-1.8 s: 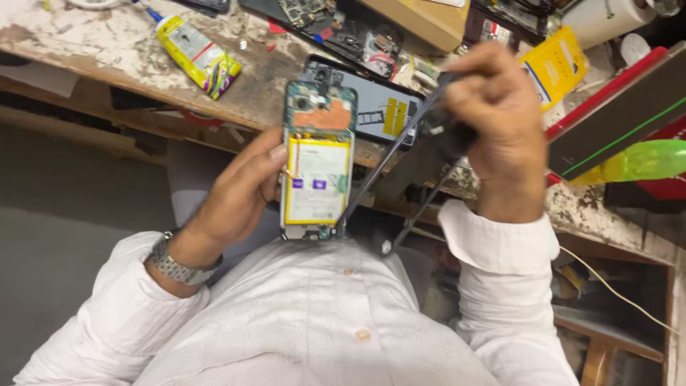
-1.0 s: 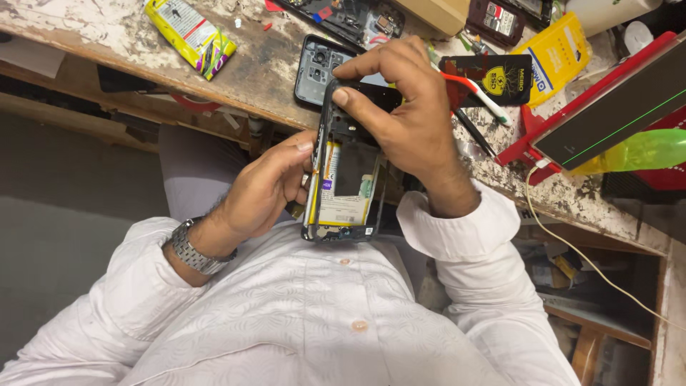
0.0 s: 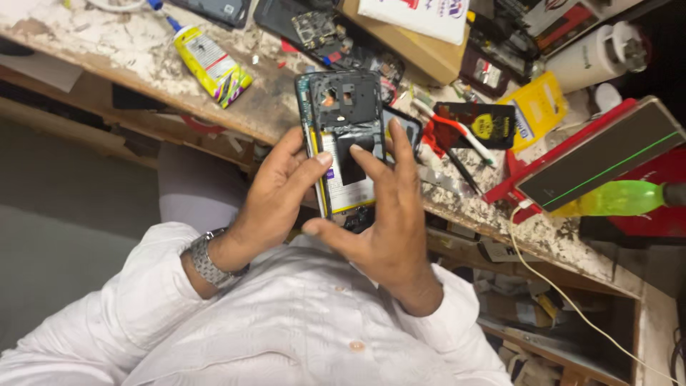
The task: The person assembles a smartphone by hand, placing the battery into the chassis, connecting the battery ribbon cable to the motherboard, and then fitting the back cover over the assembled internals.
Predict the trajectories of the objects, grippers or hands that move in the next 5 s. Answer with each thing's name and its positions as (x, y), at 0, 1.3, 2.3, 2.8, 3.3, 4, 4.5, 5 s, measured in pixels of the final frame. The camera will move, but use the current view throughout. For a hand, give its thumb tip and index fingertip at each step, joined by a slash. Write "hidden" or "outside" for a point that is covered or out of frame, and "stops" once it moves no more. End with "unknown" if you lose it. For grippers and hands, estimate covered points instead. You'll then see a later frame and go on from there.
opened smartphone with yellow-edged battery: (339, 155) (326, 147) (321, 147) stops
black plastic phone midframe: (349, 150) (353, 142) (327, 140) (329, 139) (325, 142) (324, 140) (324, 142) (331, 146)
left hand: (324, 163)/(335, 135) (312, 163)/(312, 106) (320, 174)/(304, 102) (325, 176)/(306, 102) (328, 177)/(303, 102) (329, 179)/(300, 103) (332, 183)/(302, 103) (332, 186)/(305, 104)
right hand: (308, 231)/(361, 153) (354, 209)/(362, 160) (341, 200)/(332, 163) (346, 199)/(336, 163) (349, 202)/(341, 170) (350, 200)/(338, 164) (345, 200)/(339, 165) (344, 194)/(343, 168)

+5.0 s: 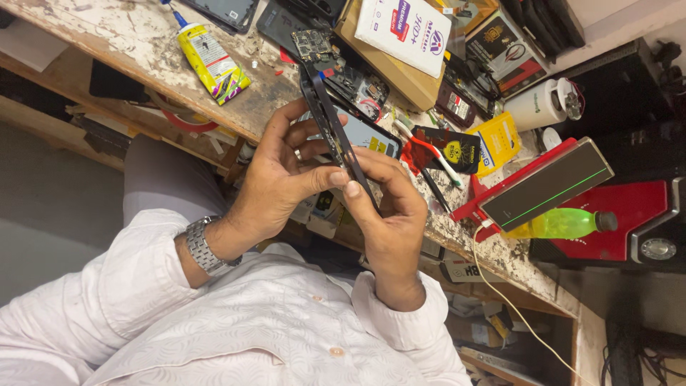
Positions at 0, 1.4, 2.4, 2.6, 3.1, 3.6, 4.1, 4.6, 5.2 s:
right hand: (349, 184)/(350, 161) (360, 171)/(361, 165) (357, 176)/(357, 157) (356, 176)/(356, 159) (354, 179)/(356, 164) (355, 174)/(355, 162) (351, 170)/(353, 160) stops

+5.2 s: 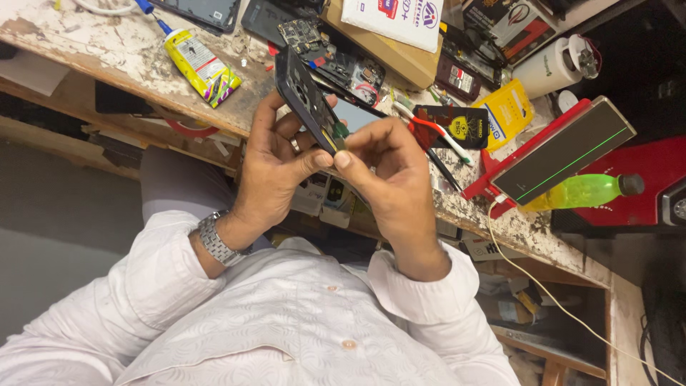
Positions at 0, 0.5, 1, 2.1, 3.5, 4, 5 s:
opened smartphone with yellow-edged battery: (323, 129) (324, 122) (325, 125) (324, 124) (312, 136) (310, 134) (341, 192)
black plastic phone midframe: (324, 127) (325, 120) (326, 123) (325, 122) (311, 132) (309, 131) (342, 188)
left hand: (329, 158)/(300, 89) (327, 152)/(306, 92) (321, 147)/(307, 94) (317, 151)/(322, 111) (289, 141)/(315, 133) (286, 144)/(311, 134) (314, 193)/(336, 184)
right hand: (337, 157)/(350, 140) (340, 151)/(347, 111) (344, 153)/(348, 112) (330, 183)/(336, 145) (335, 215)/(326, 208) (372, 196)/(357, 191) (381, 181)/(377, 177)

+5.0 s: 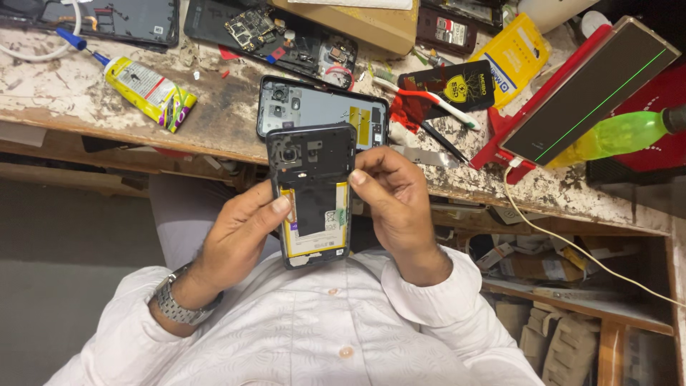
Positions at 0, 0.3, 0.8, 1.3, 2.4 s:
black plastic phone midframe: (313, 191) (316, 193) (323, 200) (323, 191) (322, 189)
left hand: (281, 202)/(309, 184) (285, 203)/(311, 190) (294, 208)/(323, 196) (294, 199)/(322, 186) (290, 152)/(312, 154)
right hand: (357, 175)/(352, 170) (363, 167)/(357, 154) (379, 148)/(371, 147) (355, 164)/(350, 162) (355, 162)/(353, 164)

